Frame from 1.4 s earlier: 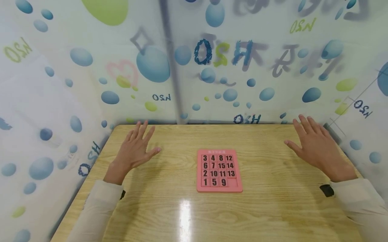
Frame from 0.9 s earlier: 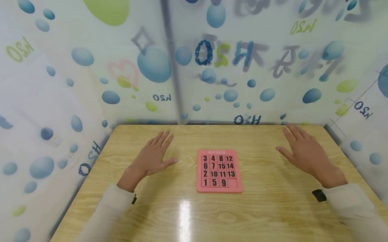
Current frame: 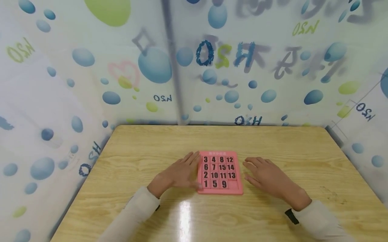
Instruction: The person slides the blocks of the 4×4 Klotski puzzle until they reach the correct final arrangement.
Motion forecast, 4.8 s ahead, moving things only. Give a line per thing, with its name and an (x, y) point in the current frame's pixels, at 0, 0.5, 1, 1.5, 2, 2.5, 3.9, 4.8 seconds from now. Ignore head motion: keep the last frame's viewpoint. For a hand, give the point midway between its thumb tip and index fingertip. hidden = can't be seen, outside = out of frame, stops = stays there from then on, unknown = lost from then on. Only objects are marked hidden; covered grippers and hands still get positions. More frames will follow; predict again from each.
pink tile number 13: (232, 175) (232, 176) (231, 176) (231, 175) (232, 177) (232, 181) stops
right hand: (241, 171) (231, 181) (228, 182) (229, 183) (229, 185) (229, 189) (228, 175) (227, 174)

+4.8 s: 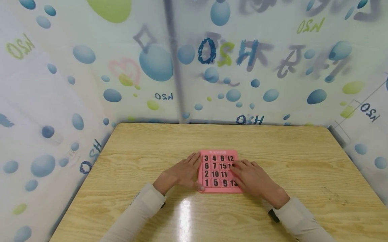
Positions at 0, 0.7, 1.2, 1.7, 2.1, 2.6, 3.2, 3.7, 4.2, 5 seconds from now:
pink tile number 14: (232, 167) (232, 169) (232, 172) stops
right hand: (228, 173) (228, 176) (229, 178) (228, 180) (229, 182) (229, 182) (229, 181) (225, 173) (219, 173) (224, 173)

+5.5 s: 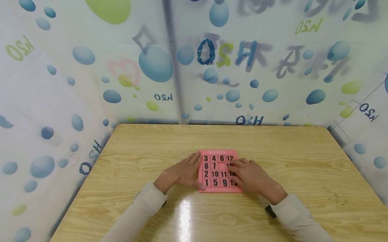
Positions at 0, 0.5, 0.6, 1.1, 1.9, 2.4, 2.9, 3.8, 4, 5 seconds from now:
right hand: (226, 173) (228, 173) (227, 173) (219, 173) (212, 173) (214, 174) (216, 173) (218, 173) (219, 173) (209, 173)

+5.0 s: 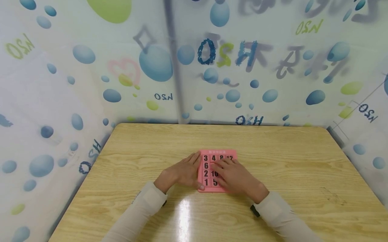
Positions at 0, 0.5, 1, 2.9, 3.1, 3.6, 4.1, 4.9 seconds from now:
pink tile number 6: (206, 165) (206, 166) (209, 166) (214, 166) (214, 165) hidden hidden hidden
right hand: (209, 173) (203, 174) (206, 173) (212, 174) (212, 174) (206, 176) (203, 181) (203, 177)

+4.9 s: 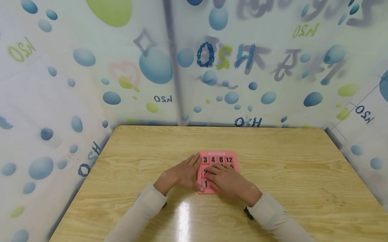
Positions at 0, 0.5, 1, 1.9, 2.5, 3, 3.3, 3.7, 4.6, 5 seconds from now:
pink tile number 1: (206, 184) (206, 184) (206, 184) (206, 184) (206, 184) (206, 184) (206, 184) (206, 182) (206, 177) (207, 174)

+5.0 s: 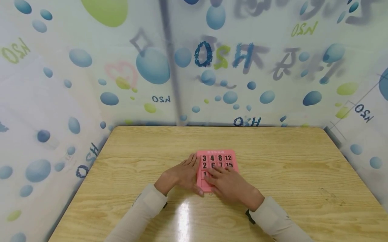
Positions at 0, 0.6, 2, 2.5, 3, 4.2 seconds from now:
pink tile number 5: (214, 184) (214, 184) (214, 184) (212, 182) (208, 181) (206, 181)
right hand: (204, 183) (204, 181) (212, 189) (209, 191) (205, 190) (204, 191)

